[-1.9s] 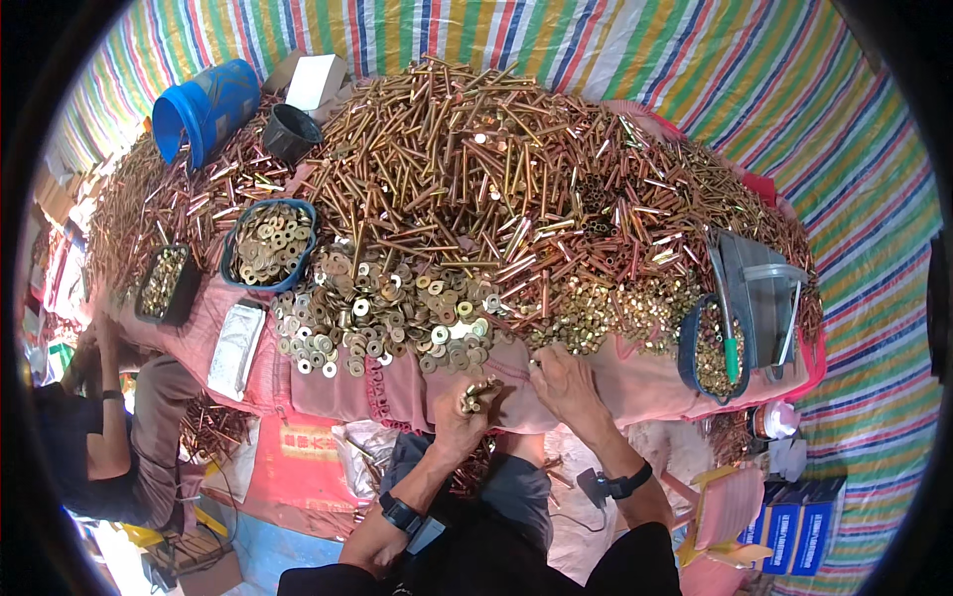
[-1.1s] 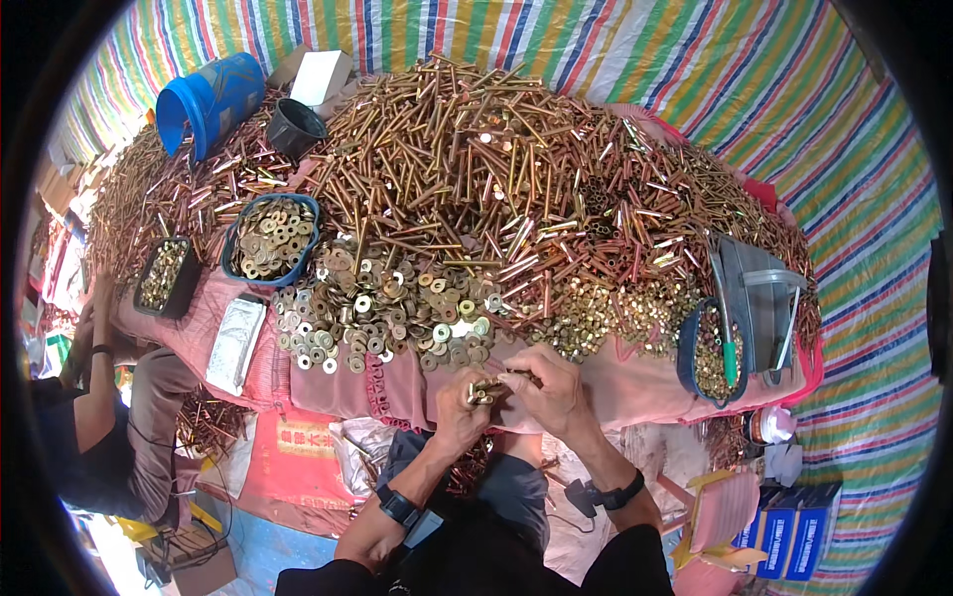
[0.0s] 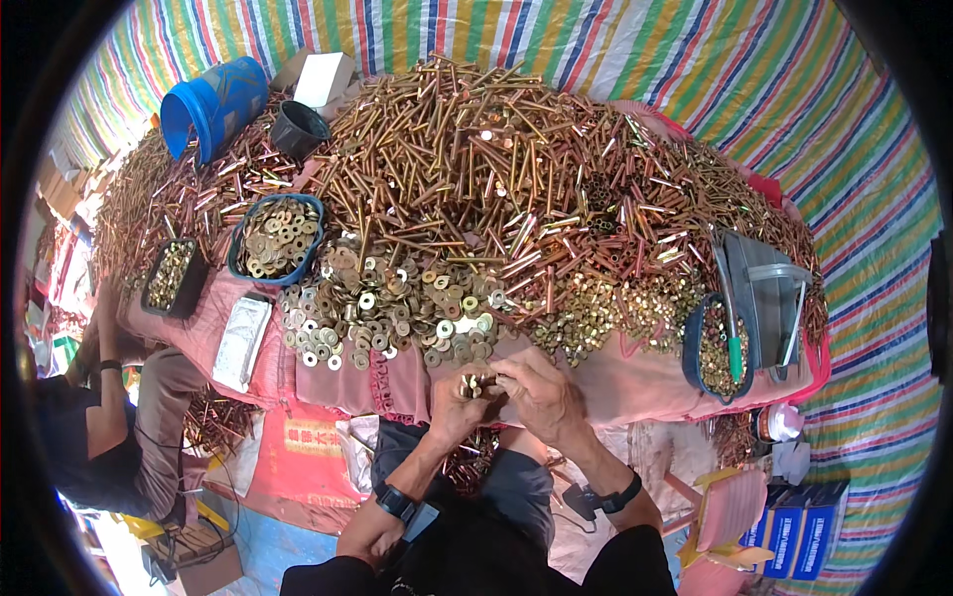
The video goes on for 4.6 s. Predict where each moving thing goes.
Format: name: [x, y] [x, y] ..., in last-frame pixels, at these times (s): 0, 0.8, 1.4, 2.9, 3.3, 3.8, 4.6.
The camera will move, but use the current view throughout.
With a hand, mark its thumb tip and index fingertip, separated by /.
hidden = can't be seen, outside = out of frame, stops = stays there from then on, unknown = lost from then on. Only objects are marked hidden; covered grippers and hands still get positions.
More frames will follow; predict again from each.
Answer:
copper-coloured sleeved anchor bolt: [493, 378] [505, 381] [511, 408] hidden hidden hidden hidden
copper-coloured metal sleeve: hidden hidden hidden hidden [520, 300] [506, 340] [506, 340]
right hand: [503, 379]/[503, 366] [491, 393]/[514, 380] [519, 374]/[524, 375] [514, 343]/[522, 338] [517, 315]/[528, 307] [517, 380]/[529, 365] [509, 377]/[506, 358]

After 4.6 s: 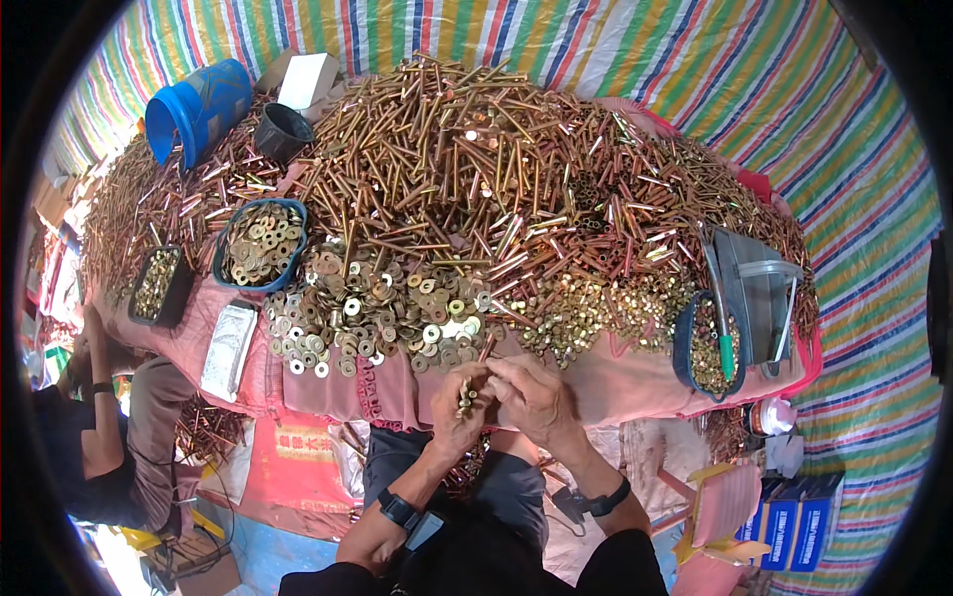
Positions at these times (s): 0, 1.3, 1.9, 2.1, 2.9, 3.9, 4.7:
right hand: [497, 382]/[494, 363] [507, 342]/[507, 336] [498, 369]/[491, 352] [499, 373]/[490, 358] [495, 381]/[500, 373] [492, 395]/[503, 381] [493, 401]/[504, 387]

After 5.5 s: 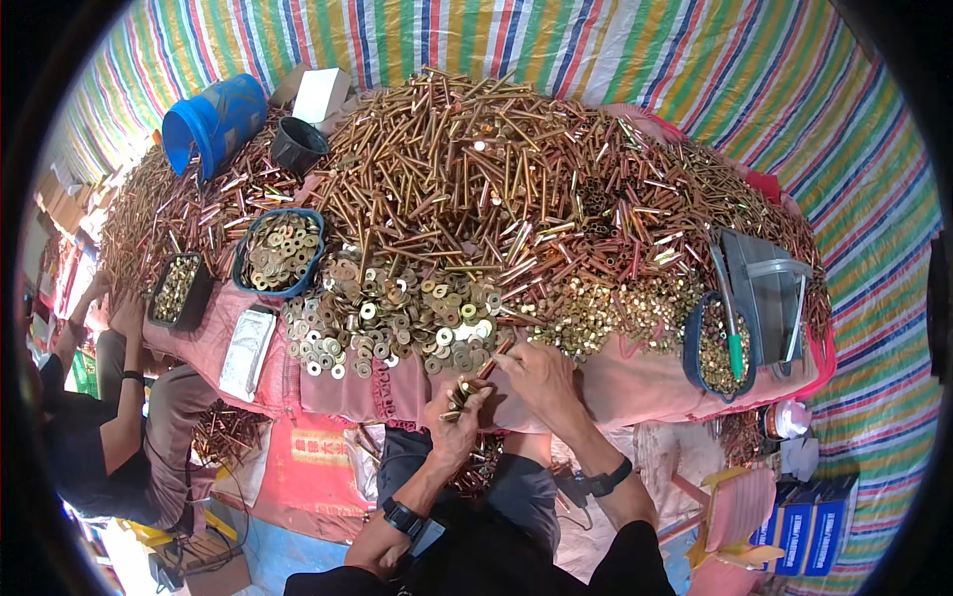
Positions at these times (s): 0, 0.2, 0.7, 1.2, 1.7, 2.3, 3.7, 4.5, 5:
flat metal washer: hidden hidden [475, 348] [483, 384] hidden hidden hidden hidden hidden
left hand: [484, 389]/[475, 380] [483, 392]/[474, 384] [484, 397]/[482, 389] [487, 402]/[484, 393] [490, 400]/[488, 392] [490, 398]/[486, 393] [484, 393]/[485, 378] [480, 401]/[496, 379] [485, 400]/[498, 385]
right hand: [501, 359]/[513, 359] [487, 356]/[504, 352] [478, 361]/[483, 353] [493, 376]/[494, 384] [499, 346]/[519, 351] [505, 340]/[508, 339] [530, 346]/[535, 340] [506, 378]/[500, 363] [501, 387]/[501, 370]

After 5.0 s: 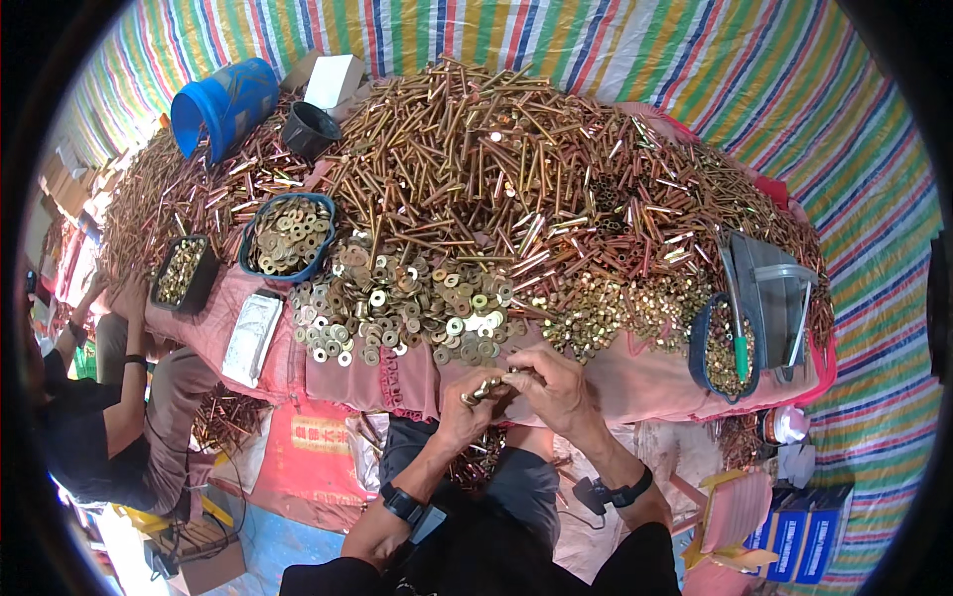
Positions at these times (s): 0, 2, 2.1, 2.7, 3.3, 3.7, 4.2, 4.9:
bunch of brass-coloured bolts: [482, 390] [452, 389] [452, 388] [463, 392] [480, 389] [477, 391] stops
left hand: [492, 392]/[505, 377] [481, 381]/[479, 360] [481, 381]/[477, 358] [480, 385]/[482, 366] [498, 386]/[501, 374] [495, 387]/[496, 377] stops
right hand: [511, 379]/[511, 362] [508, 375]/[511, 368] [508, 369]/[511, 360] [503, 346]/[508, 345] [522, 361]/[530, 349] [526, 347]/[535, 343] [501, 376]/[496, 342] [554, 342]/[565, 339]

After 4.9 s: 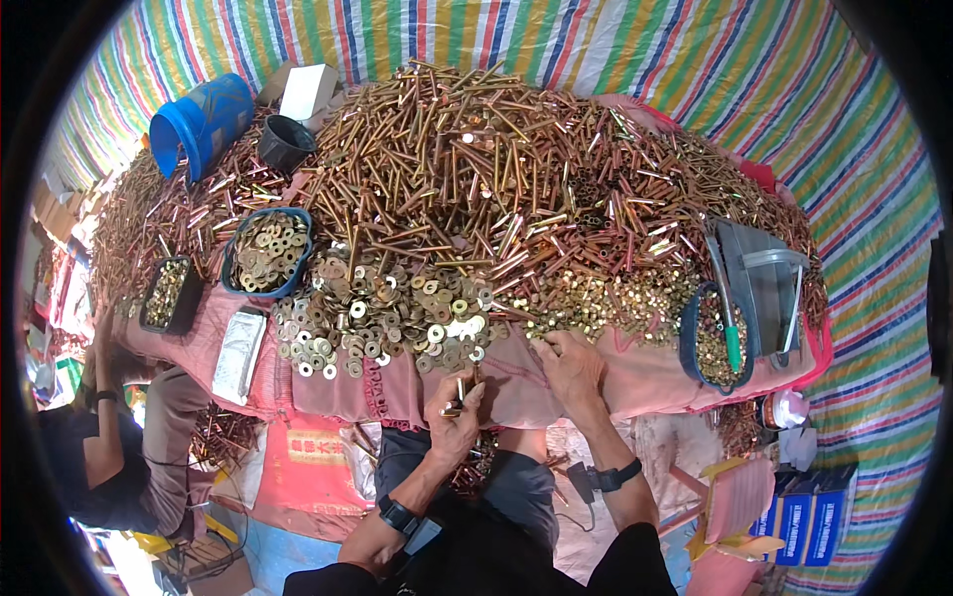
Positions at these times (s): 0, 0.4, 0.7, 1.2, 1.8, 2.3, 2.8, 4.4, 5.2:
bunch of brass-coloured bolts: [457, 398] [457, 393] [458, 389] [459, 393] [429, 392] [448, 391] [454, 387] [461, 391] [460, 392]
left hand: [480, 390]/[476, 379] [480, 388]/[475, 377] [476, 383]/[474, 379] [477, 386]/[474, 381] [451, 370]/[456, 375] [476, 384]/[475, 371] [482, 384]/[480, 377] [489, 386]/[485, 377] [488, 392]/[485, 383]
right hand: [539, 343]/[550, 339] [536, 345]/[546, 341] [507, 365]/[508, 359] [487, 388]/[486, 367] [501, 376]/[510, 367] [483, 382]/[492, 376] [511, 349]/[512, 336] [495, 378]/[494, 365] [477, 392]/[497, 372]

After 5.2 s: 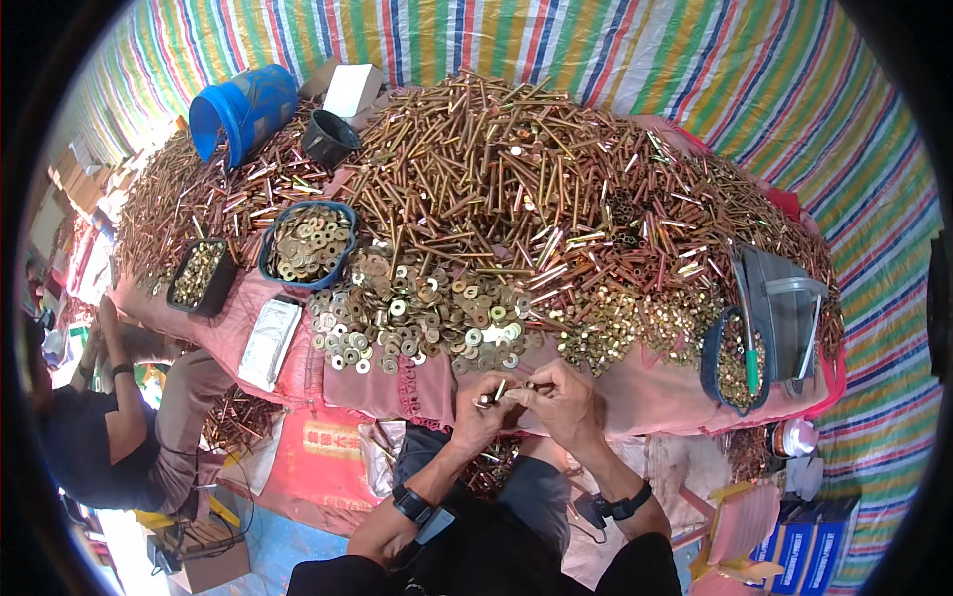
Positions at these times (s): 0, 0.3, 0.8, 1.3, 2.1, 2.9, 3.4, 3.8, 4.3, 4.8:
bunch of brass-coloured bolts: [490, 396] [491, 396] [477, 397] [483, 392] [495, 405] [503, 399] [505, 407] [488, 416] [500, 404] [505, 403]
left hand: [517, 398]/[514, 389] [516, 393]/[515, 387] [495, 382]/[497, 376] [502, 380]/[499, 376] [512, 387]/[508, 379] [521, 384]/[521, 370] [521, 390]/[520, 368] [505, 394]/[505, 367] [516, 393]/[520, 377] [519, 391]/[521, 379]
right hand: [510, 396]/[530, 378] [519, 389]/[536, 379] [538, 355]/[545, 345] [540, 343]/[543, 336] [522, 375]/[519, 383] [550, 334]/[560, 322] [525, 377]/[539, 332] [523, 392]/[529, 348] [572, 348]/[581, 339] [559, 357]/[563, 347]

